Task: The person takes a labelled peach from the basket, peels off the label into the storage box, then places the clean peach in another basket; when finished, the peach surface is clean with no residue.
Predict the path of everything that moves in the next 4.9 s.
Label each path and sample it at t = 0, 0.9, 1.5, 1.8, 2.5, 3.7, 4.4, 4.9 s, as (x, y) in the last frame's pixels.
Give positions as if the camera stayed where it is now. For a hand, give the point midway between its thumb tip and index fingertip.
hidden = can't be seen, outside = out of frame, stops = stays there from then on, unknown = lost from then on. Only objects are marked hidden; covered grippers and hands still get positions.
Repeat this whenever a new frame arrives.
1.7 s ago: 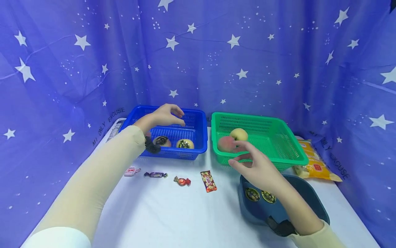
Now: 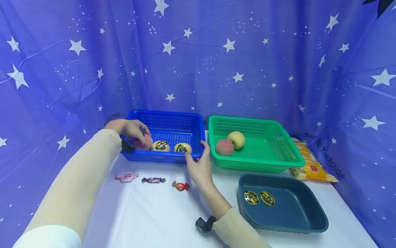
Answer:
pink peach: (144, 142) (152, 128) (166, 143) (171, 166) (176, 207) (180, 214) stops
black and gold oval label: hidden (147, 123) (157, 139) (163, 162) (171, 202) (182, 211) (181, 210) (187, 216)
left hand: (155, 142) (165, 125) (175, 142) (181, 165) (186, 207) (191, 211) (191, 209) (190, 213)
right hand: (204, 146) (204, 145) (204, 145) (204, 145) (203, 145) (190, 197) (186, 210) (195, 213)

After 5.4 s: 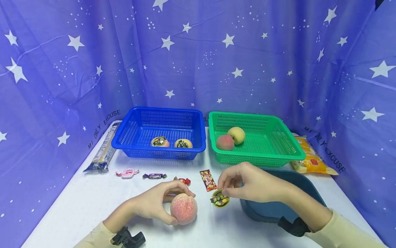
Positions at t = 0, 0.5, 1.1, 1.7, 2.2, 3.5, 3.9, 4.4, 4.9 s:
pink peach: (184, 209) (184, 209) (184, 209) (184, 209) (184, 208) (211, 187) (232, 156) (247, 139) (246, 139)
black and gold oval label: (220, 198) (259, 182) (285, 193) (287, 194) stops
left hand: (193, 209) (193, 208) (193, 208) (193, 209) (194, 208) (222, 187) (242, 155) (257, 137) (258, 137)
right hand: (231, 193) (269, 176) (295, 188) (300, 183) (302, 161) (303, 148) stops

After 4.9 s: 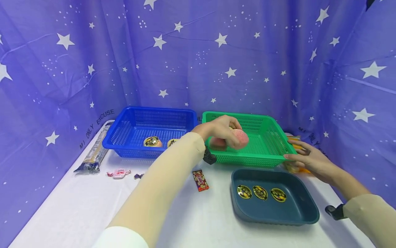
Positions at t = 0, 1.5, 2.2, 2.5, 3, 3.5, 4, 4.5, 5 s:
pink peach: (238, 139) (236, 148) stops
pale yellow peach: (153, 143) (153, 143) (153, 143) (153, 143) (153, 143) (153, 141) (154, 139) (154, 130) (161, 159)
black and gold oval label: (151, 141) (151, 141) (151, 141) (151, 141) (151, 141) (154, 140) (155, 137) (152, 129) (157, 160)
left hand: (249, 138) (226, 130) (198, 125) (185, 128) (170, 135) (167, 140) (166, 135) (164, 125) (169, 156)
right hand: (296, 148) (268, 142) (218, 144) (204, 148) (197, 144) (196, 141) stops

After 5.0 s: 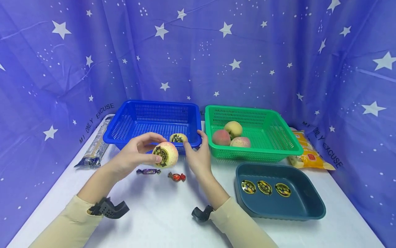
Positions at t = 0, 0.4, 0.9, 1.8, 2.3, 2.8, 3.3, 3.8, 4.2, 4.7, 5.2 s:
pale yellow peach: (165, 155) (167, 190) (168, 201) (169, 201) stops
black and gold oval label: (161, 156) (165, 192) (167, 202) (170, 199) (170, 199) (171, 198) (177, 200) (216, 186) (251, 182) (261, 198) (261, 204)
left hand: (172, 151) (178, 186) (180, 197) (182, 197) (180, 198) (180, 198) (181, 200) stops
right hand: (201, 135) (201, 135) (201, 135) (192, 159) (177, 191) (179, 193) (188, 195) (226, 179) (259, 175) (268, 191) (273, 197)

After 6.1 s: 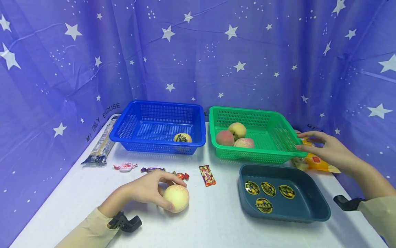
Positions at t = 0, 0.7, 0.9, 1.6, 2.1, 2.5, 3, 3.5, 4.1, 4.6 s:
pale yellow peach: (176, 198) (189, 179) (206, 165) (234, 131) (240, 126) (241, 130) stops
left hand: (188, 198) (201, 178) (216, 163) (246, 128) (253, 123) (251, 122) (239, 119) (221, 117) (204, 130) (199, 135)
right hand: (307, 143) (304, 143) (303, 143) (304, 142) (304, 143) (304, 143) (303, 140) (283, 136) (230, 139) (205, 143)

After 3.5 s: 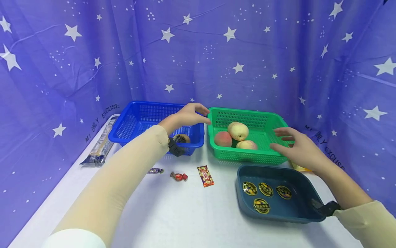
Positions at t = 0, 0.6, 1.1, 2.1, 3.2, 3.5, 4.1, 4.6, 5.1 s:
pale yellow peach: (181, 140) (181, 140) (181, 140) (182, 137) (172, 145) (171, 168) (177, 198) (177, 194) (177, 193)
black and gold oval label: (180, 140) (180, 140) (180, 140) (180, 138) (169, 148) (169, 171) (177, 201) (178, 192) (179, 191)
left hand: (219, 118) (203, 131) (198, 136) (195, 135) (178, 139) (179, 162) (190, 191) stops
right hand: (280, 138) (227, 140) (203, 144) (203, 135) (204, 136) (203, 136) (203, 136) (203, 137) (193, 160)

